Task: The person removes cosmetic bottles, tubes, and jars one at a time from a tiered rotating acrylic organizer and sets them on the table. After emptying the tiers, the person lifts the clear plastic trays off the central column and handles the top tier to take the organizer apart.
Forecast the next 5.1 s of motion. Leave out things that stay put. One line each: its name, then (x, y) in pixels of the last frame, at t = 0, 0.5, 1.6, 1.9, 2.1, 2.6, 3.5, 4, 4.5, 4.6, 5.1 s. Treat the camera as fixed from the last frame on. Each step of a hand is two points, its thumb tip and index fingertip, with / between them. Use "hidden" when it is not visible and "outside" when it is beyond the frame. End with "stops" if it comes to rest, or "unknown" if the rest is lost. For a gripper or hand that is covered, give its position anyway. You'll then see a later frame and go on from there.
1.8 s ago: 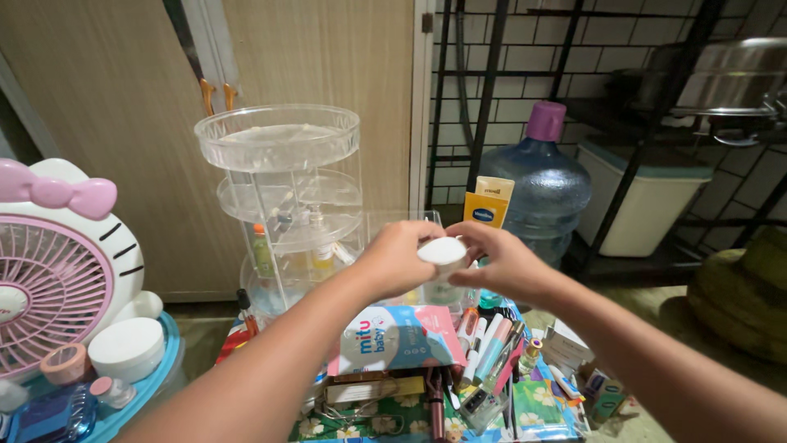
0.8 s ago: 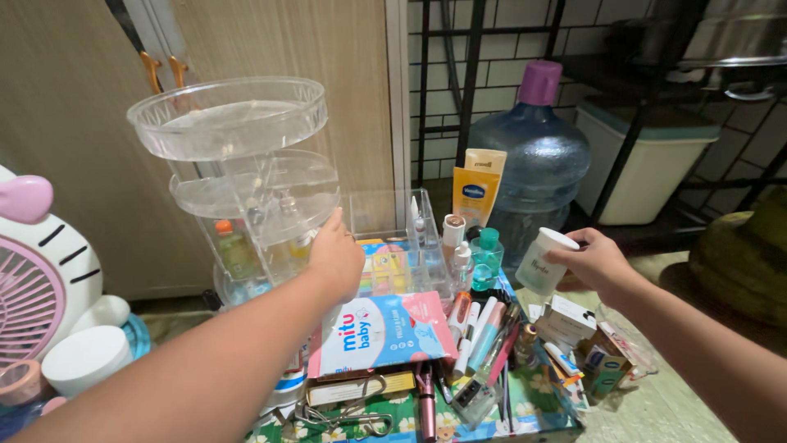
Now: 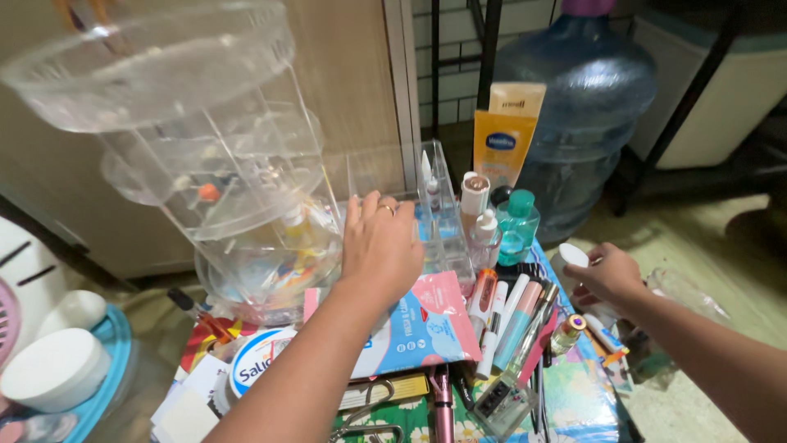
clear tiered rotating organizer: (209, 172) (209, 172) (206, 181) (188, 185) (217, 174) (213, 182) stops
yellow and red printed plastic packet: (295, 268) (295, 268) (295, 268) (295, 268) (295, 268) (287, 261) (384, 267) (638, 254) (604, 347) stops
left hand: (415, 242)/(409, 211) (421, 244)/(407, 204) (348, 241)/(340, 228) (301, 256)/(287, 229) (277, 241)/(266, 224) (294, 248)/(292, 226) (408, 250)/(403, 246) (429, 254)/(424, 244) (412, 244)/(412, 239) (380, 236)/(380, 230) (326, 227)/(308, 203)
right hand: (565, 269)/(586, 263) (560, 286)/(565, 276) (505, 182)/(520, 139) (471, 202)/(472, 160) (450, 225)/(442, 192) (416, 261)/(407, 239) (434, 242)/(430, 239) (640, 253)/(647, 257) (620, 280)/(625, 274) (597, 257)/(607, 237) (465, 228)/(458, 196)

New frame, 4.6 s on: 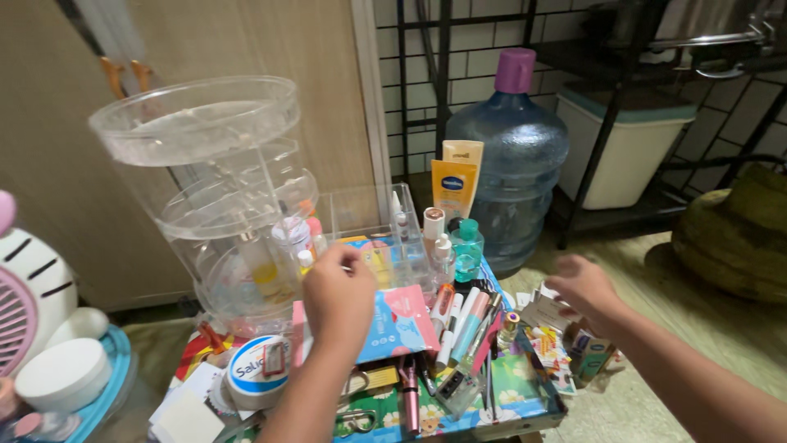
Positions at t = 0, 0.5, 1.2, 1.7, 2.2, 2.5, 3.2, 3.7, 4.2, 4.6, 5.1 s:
clear spray bottle with yellow liquid: hidden hidden (249, 256) (260, 274) (305, 263) (407, 256) (556, 210) (493, 215) (472, 216) (471, 208) (471, 208)
small yellow bottle with white cap: (306, 263) (306, 263) (306, 263) (306, 263) (306, 263) (306, 263) (306, 263) (306, 263) (306, 263) (306, 263) (283, 292)
left hand: (359, 262)/(358, 258) (308, 259)/(292, 238) (267, 256)/(242, 208) (275, 256)/(250, 247) (291, 202)/(276, 197) (398, 166)/(390, 164) (436, 228)/(432, 218) (414, 247)/(412, 239) (404, 254)/(404, 243) (365, 258)/(364, 254) (275, 281)/(277, 278)
right hand: (547, 283)/(554, 266) (431, 254)/(425, 229) (427, 275)/(420, 260) (435, 279)/(422, 259) (419, 209)/(411, 200) (434, 222)/(427, 197) (558, 214)/(565, 188) (497, 226)/(499, 208) (479, 225)/(480, 209) (498, 198)/(500, 164) (419, 235)/(412, 219)

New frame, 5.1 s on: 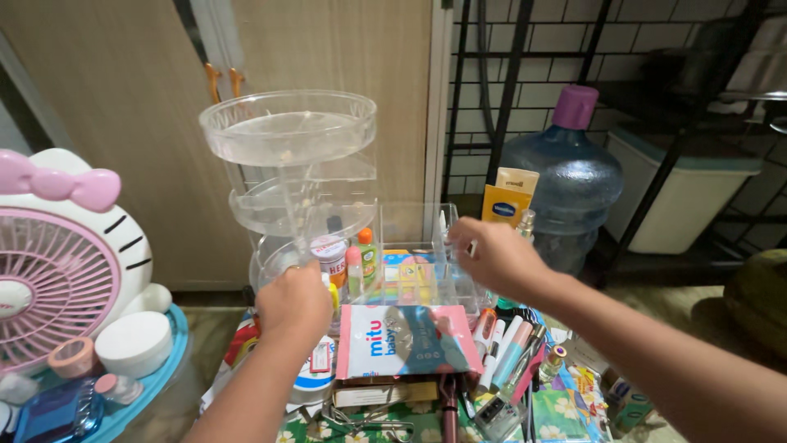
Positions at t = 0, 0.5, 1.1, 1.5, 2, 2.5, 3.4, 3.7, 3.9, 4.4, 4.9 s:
small yellow bottle with white cap: (331, 293) (332, 285) (424, 279) (475, 267) (581, 288) (552, 301) (533, 292) stops
small bottle with pink cap: (354, 271) (354, 271) (372, 268) (385, 267) (401, 265) (473, 291) (497, 282) (547, 288) (566, 303) (554, 365) (560, 372)
left hand: (313, 282)/(314, 279) (342, 281)/(329, 283) (389, 239)/(382, 246) (365, 268)/(355, 263) (402, 254)/(393, 244) (468, 282)/(459, 272) (494, 277)/(487, 269) (550, 274)/(540, 266) (567, 284)/(556, 257) (482, 297)/(476, 297) (338, 272)/(309, 239)
right hand: (459, 255)/(453, 239) (422, 293)/(414, 281) (426, 278)/(431, 266) (477, 264)/(475, 255) (581, 283)/(587, 277) (549, 298)/(558, 293) (552, 286)/(558, 267) (535, 307)/(522, 284) (553, 317)/(556, 305) (557, 364)/(549, 351) (524, 320)/(517, 290)

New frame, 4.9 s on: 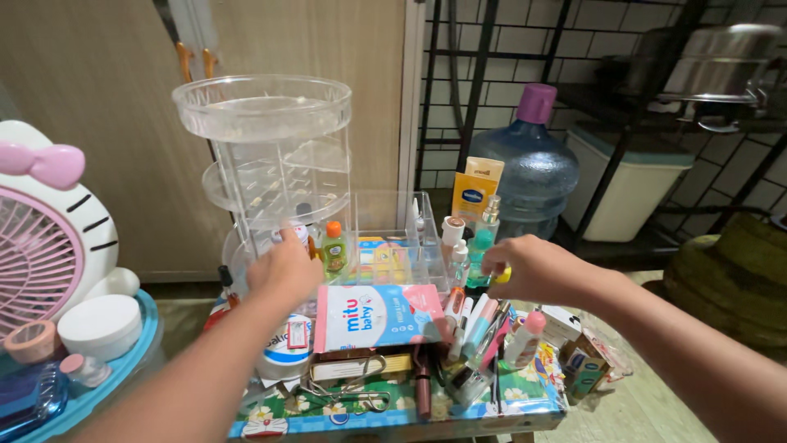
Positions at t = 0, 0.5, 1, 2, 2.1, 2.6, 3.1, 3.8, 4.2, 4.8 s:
white and orange powder can: (293, 244) (299, 257) (317, 268) (587, 287) (591, 325) (574, 391) (588, 405) stops
amber bottle with black cap: (309, 235) (309, 235) (309, 235) (309, 235) (309, 235) (309, 235) (309, 235) (309, 235) (309, 235) (304, 252)
left hand: (312, 261)/(283, 229) (313, 264)/(288, 230) (336, 275)/(307, 245) (480, 263)/(461, 230) (478, 265)/(462, 236) (460, 290)/(449, 249) (456, 300)/(445, 255) (378, 271)/(361, 248) (314, 264)/(324, 230) (304, 277)/(314, 243)
right hand: (493, 300)/(486, 274) (470, 292)/(471, 279) (458, 275)/(457, 266) (570, 287)/(583, 262) (582, 327)/(592, 309) (579, 410)/(576, 378) (589, 416)/(589, 394) (495, 239)/(505, 218) (411, 263)/(414, 236) (369, 255)/(348, 229)

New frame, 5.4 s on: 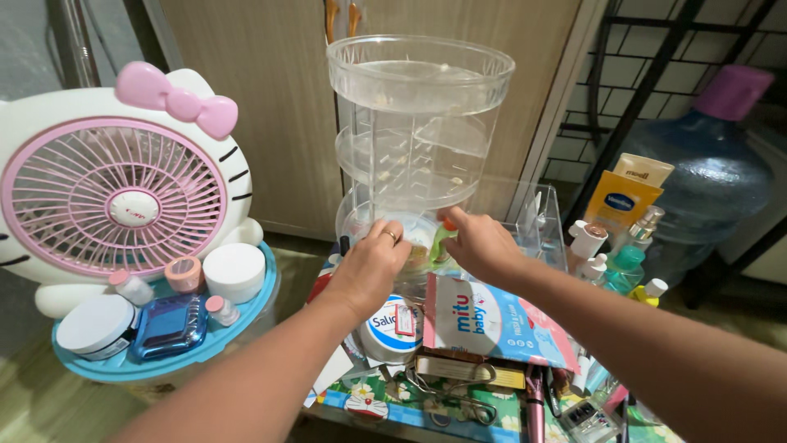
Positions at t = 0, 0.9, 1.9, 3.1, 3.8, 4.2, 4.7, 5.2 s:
green bottle with orange cap: (441, 242) (500, 227) outside outside outside outside outside hidden
amber bottle with black cap: (412, 252) (437, 242) (774, 309) outside outside outside outside hidden
left hand: (392, 259)/(402, 253) (423, 213)/(423, 192) (660, 252)/(649, 231) (712, 312)/(716, 275) (543, 294)/(537, 280) (521, 283)/(498, 294) (414, 275)/(430, 270) (390, 256)/(395, 244)
right hand: (446, 242)/(444, 218) (510, 218)/(515, 200) outside (699, 383)/(702, 366) outside (633, 409)/(634, 391) (588, 265)/(584, 261) (553, 245)/(547, 245)

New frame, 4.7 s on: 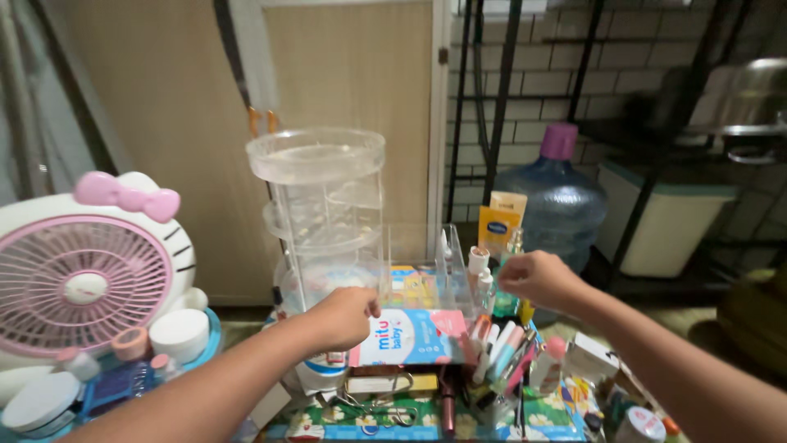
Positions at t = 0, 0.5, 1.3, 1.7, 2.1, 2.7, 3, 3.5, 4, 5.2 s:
left hand: (359, 321)/(374, 314) (334, 306)/(339, 295) (314, 296)/(318, 257) (312, 312)/(316, 273) (307, 316)/(312, 281) (299, 296)/(302, 269) (319, 297)/(325, 281) (262, 366)/(281, 345) (274, 413)/(284, 373) (269, 392)/(266, 380)
right hand: (503, 285)/(502, 283) (467, 271)/(465, 273) (391, 238)/(388, 237) (386, 235)/(382, 236) (380, 235)/(374, 239) (379, 238)/(377, 233) (434, 243)/(434, 242) (479, 287)/(477, 281) (447, 304)/(446, 298) (477, 311)/(473, 305)

